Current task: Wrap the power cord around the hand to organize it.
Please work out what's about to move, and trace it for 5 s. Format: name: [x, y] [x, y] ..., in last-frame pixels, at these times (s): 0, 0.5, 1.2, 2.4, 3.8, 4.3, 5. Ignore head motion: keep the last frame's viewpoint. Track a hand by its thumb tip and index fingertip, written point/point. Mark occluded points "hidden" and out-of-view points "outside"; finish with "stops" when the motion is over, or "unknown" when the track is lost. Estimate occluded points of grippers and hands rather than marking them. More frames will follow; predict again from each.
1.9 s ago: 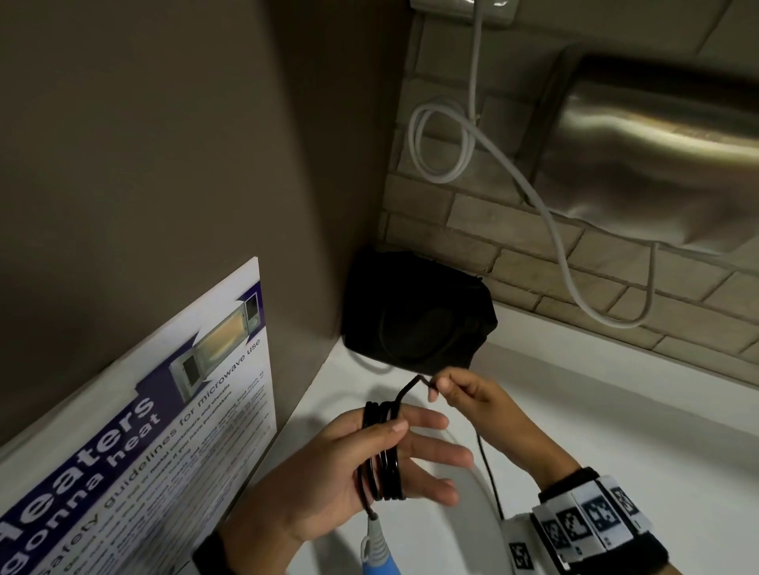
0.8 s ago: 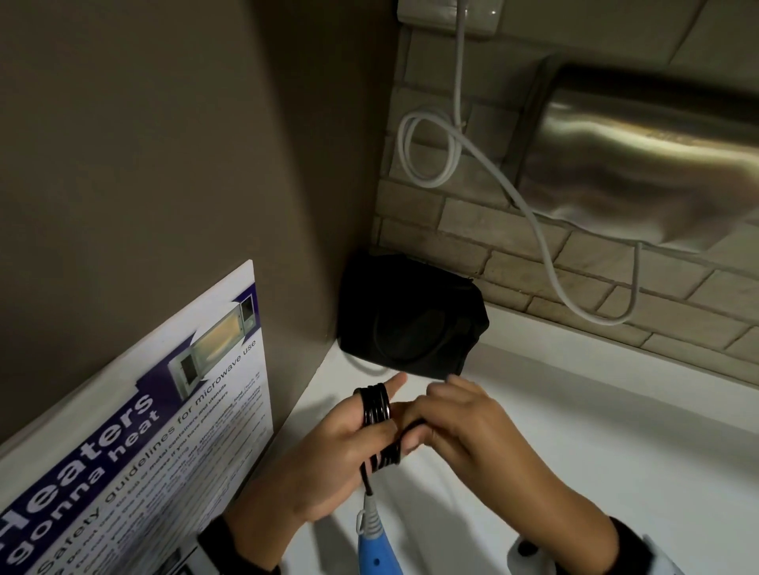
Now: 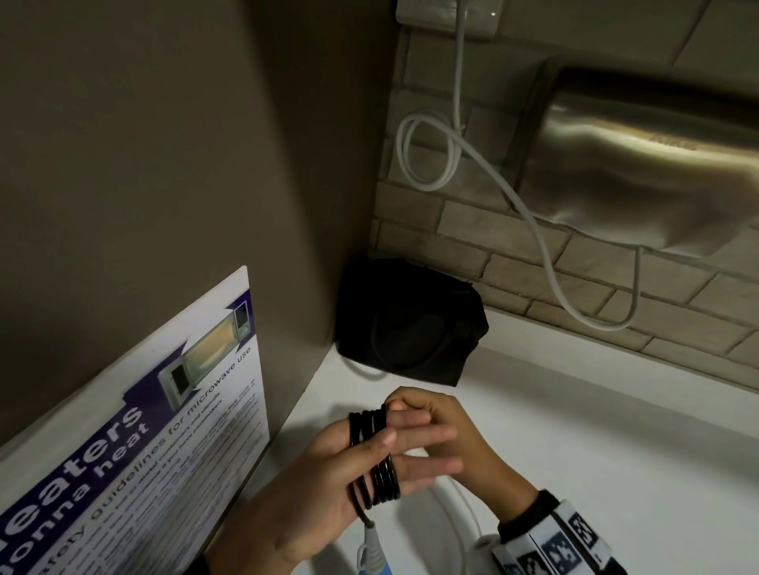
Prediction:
blue and white hair dryer: [375, 568] [370, 558] [373, 565] outside stops
black power cord: [374, 456] [355, 430] [363, 419] [375, 439] [394, 444] [387, 448] [394, 439]
left hand: [398, 429]/[431, 417] [391, 421]/[397, 380] [382, 413]/[390, 374] [381, 392]/[386, 419] [382, 382]/[376, 445] [368, 405]/[374, 441] [375, 413]/[384, 444]
right hand: [389, 415]/[387, 426] [377, 464]/[371, 477] [417, 463]/[408, 469] [409, 390]/[390, 400] [404, 376]/[403, 428] [394, 392]/[398, 434] [403, 399]/[401, 429]

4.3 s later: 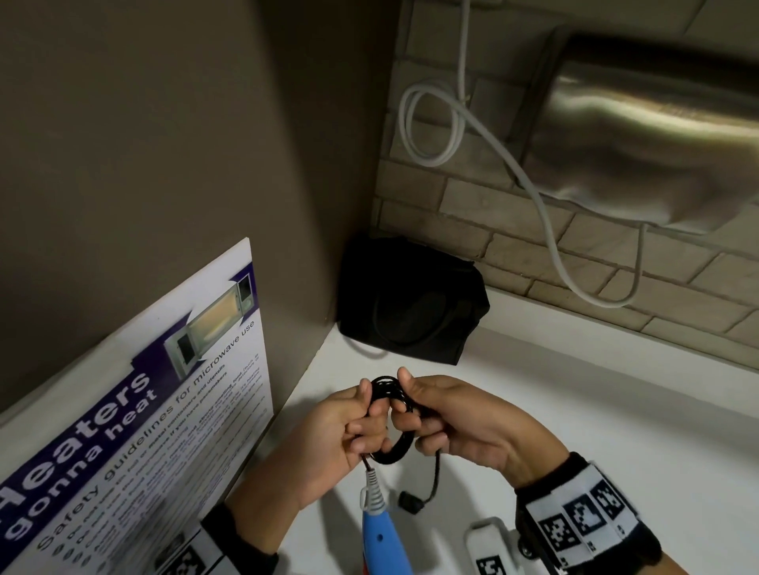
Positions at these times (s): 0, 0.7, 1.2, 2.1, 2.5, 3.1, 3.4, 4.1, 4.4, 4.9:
black power cord: [389, 418] [396, 411] [373, 404] [387, 410] [378, 402] [371, 392] [362, 391] [388, 403] [384, 402] [391, 399]
left hand: [370, 378]/[376, 412] [377, 386]/[386, 416] [350, 377]/[359, 404] [365, 383]/[374, 393] [357, 379]/[379, 390] [351, 366]/[377, 373] [337, 364]/[365, 373] [364, 379]/[388, 382] [360, 378]/[374, 375] [376, 384]/[394, 386]
right hand: [396, 366]/[400, 405] [404, 374]/[403, 401] [457, 414]/[444, 435] [398, 388]/[377, 394] [396, 415]/[380, 386] [453, 438]/[437, 453] [417, 401]/[420, 434] [429, 390]/[407, 404] [427, 392]/[415, 389] [418, 399]/[420, 388]

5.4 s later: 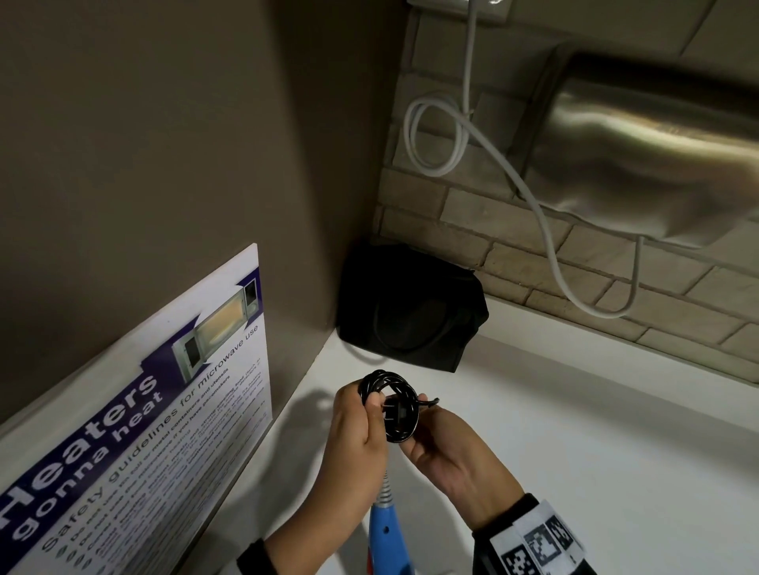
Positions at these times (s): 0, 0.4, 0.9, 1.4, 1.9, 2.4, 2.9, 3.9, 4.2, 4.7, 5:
blue and white hair dryer: [388, 547] [393, 551] [387, 549] [388, 547] [391, 548] [374, 544] [387, 552] [384, 559] [383, 559] [385, 560] [393, 563]
black power cord: [390, 405] [402, 413] [398, 414] [392, 409] [396, 413] [360, 403] [383, 412] [376, 422] [379, 423] [380, 424] [397, 433]
left hand: [373, 391]/[383, 394] [381, 396]/[381, 414] [376, 409]/[383, 416] [370, 411]/[384, 410] [377, 393]/[402, 401] [342, 382]/[371, 385] [372, 376]/[392, 383] [361, 382]/[384, 391] [364, 382]/[388, 392] [365, 386]/[387, 397] [383, 393]/[405, 409]
right hand: [407, 410]/[405, 399] [412, 407]/[407, 395] [411, 395]/[398, 407] [404, 413]/[390, 399] [389, 430]/[382, 423] [421, 487]/[394, 463] [400, 461]/[388, 455] [420, 445]/[400, 469] [386, 463]/[383, 474] [416, 460]/[389, 446] [427, 448]/[419, 412]

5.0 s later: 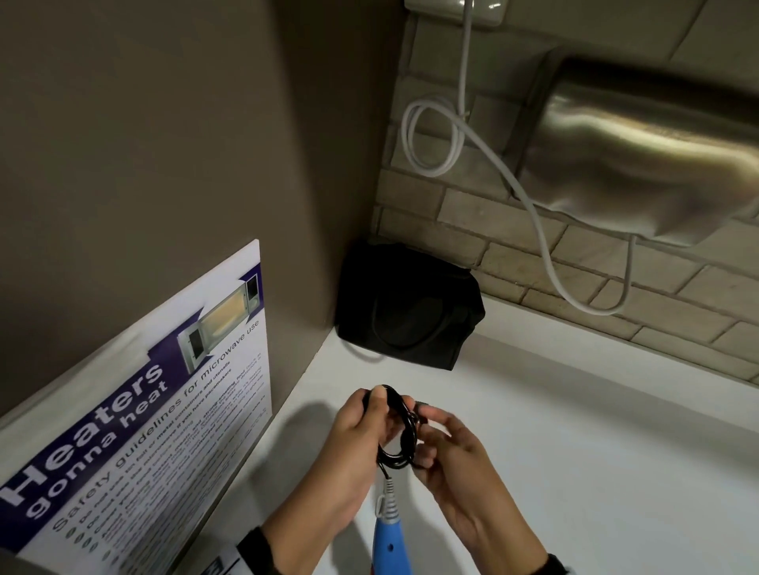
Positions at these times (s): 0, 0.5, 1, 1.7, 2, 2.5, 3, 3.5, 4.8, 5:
black power cord: [395, 427] [404, 427] [398, 414] [405, 425] [405, 423] [415, 435] [410, 438] [419, 433] [438, 439] [441, 450]
left hand: [381, 387]/[402, 403] [387, 391]/[397, 381] [389, 378]/[401, 400] [397, 411]/[413, 404] [386, 409]/[407, 403] [401, 407]/[417, 421] [432, 427]/[430, 403] [425, 429]/[434, 415] [422, 429]/[432, 425] [425, 440]/[430, 444]
right hand: [424, 442]/[417, 406] [422, 442]/[402, 402] [429, 452]/[403, 434] [418, 425]/[416, 395] [394, 425]/[386, 394] [406, 406]/[394, 396] [420, 389]/[418, 381] [417, 379]/[416, 367] [429, 378]/[430, 388] [429, 386]/[436, 391]

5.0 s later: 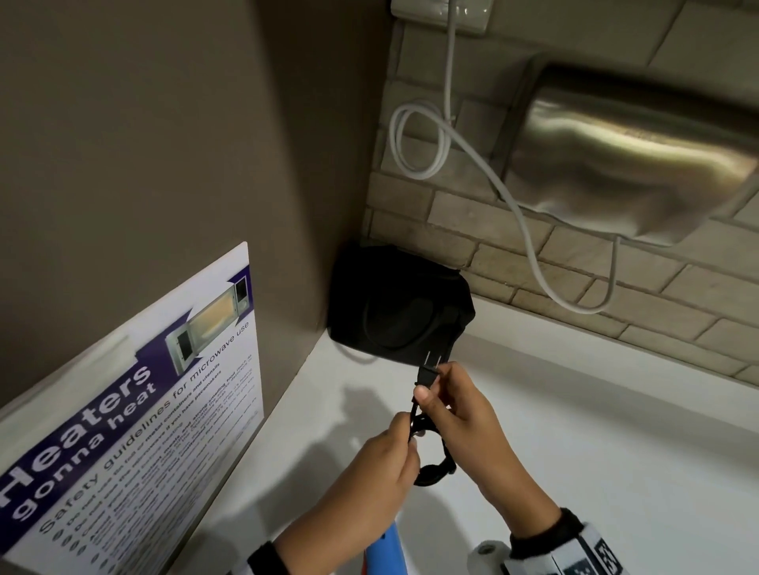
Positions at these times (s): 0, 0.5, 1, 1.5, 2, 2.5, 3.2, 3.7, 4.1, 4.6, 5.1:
blue and white hair dryer: [385, 554] [379, 551] [378, 545] [378, 551] [378, 549] [377, 548] [374, 541] [375, 544] [377, 547] [381, 548] [383, 553]
black power cord: [431, 448] [408, 436] [412, 431] [416, 445] [414, 444] [402, 423] [390, 414] [390, 412] [393, 418] [394, 419] [400, 434]
left hand: [415, 438]/[419, 442] [397, 425]/[400, 439] [404, 425]/[404, 433] [402, 437]/[406, 442] [406, 433]/[400, 448] [393, 412]/[397, 424] [381, 411]/[388, 409] [380, 414]/[393, 409] [383, 423]/[399, 419] [392, 426]/[398, 426] [392, 425]/[402, 431]
right hand: [419, 385]/[425, 390] [412, 423]/[402, 410] [428, 411]/[421, 382] [425, 432]/[380, 383] [412, 434]/[396, 423] [411, 432]/[391, 413] [409, 415]/[405, 411] [414, 410]/[400, 402] [418, 418]/[411, 405] [417, 415]/[414, 393] [419, 426]/[408, 415]

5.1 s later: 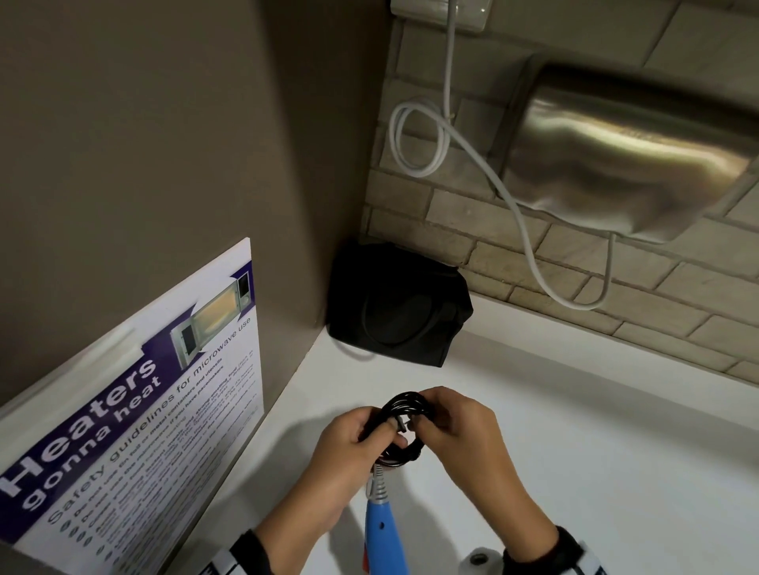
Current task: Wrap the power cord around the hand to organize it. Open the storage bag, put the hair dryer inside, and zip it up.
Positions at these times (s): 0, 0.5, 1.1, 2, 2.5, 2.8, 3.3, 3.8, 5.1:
blue and white hair dryer: [384, 544] [386, 544] [392, 545] [426, 562] [456, 558] [462, 561] [454, 554] stops
black power cord: [400, 428] [399, 425] [408, 418] [498, 421] [500, 436] [487, 434] stops
black storage bag with handles: [397, 302] [397, 302] [397, 302] [397, 302] [397, 302] [397, 302] [397, 302] [396, 302] [314, 469]
left hand: [392, 420]/[402, 426] [395, 423]/[399, 409] [393, 438]/[400, 421] [449, 523]/[443, 487] [471, 518]/[459, 488] [471, 511]/[456, 478] [390, 484]/[391, 464] [345, 480]/[349, 461] [295, 421]/[291, 367]
right hand: [419, 420]/[408, 410] [415, 408]/[400, 410] [415, 418]/[410, 385] [493, 413]/[482, 424] [494, 439]/[489, 443] [509, 447]/[514, 436] [438, 415]/[434, 397] [443, 326]/[445, 289] [419, 404]/[395, 403]

